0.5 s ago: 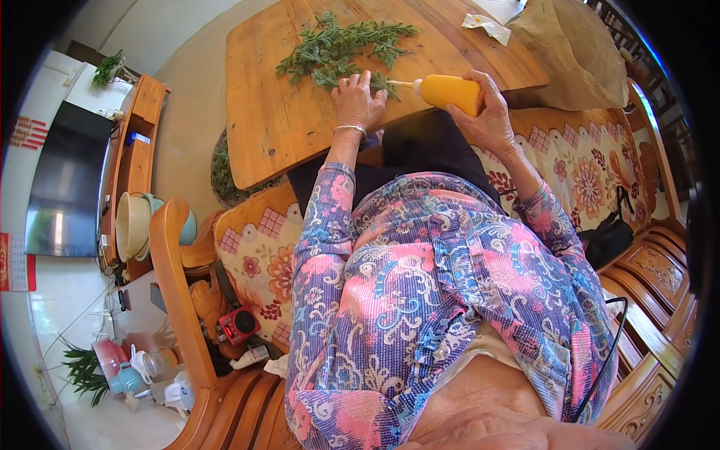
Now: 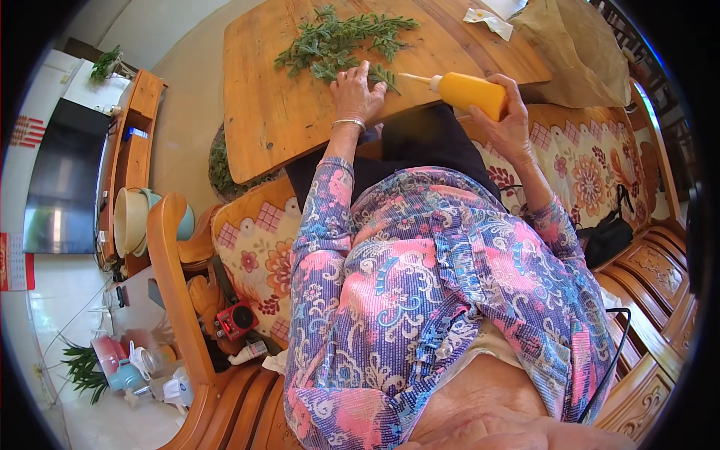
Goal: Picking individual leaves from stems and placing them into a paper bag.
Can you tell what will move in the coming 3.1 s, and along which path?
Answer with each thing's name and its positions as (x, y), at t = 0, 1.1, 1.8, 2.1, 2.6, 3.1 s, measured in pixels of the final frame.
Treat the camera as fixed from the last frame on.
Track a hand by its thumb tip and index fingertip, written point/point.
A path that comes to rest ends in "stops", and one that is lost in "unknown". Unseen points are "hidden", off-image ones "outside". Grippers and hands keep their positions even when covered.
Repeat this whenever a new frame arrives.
yellow squeeze bottle with long nozzle: (470, 94) (486, 86) (458, 101) (453, 106) (454, 107) (448, 115)
left hand: (381, 86)/(366, 67) (270, 64)/(271, 68) (446, 132)/(433, 90) (461, 128)/(432, 81) (458, 136)/(431, 81) (442, 150)/(438, 92)
right hand: (470, 108)/(486, 81) (503, 91)/(496, 85) (482, 99)/(457, 98) (478, 105)/(451, 98) (479, 120)/(463, 79) (477, 114)/(447, 91)

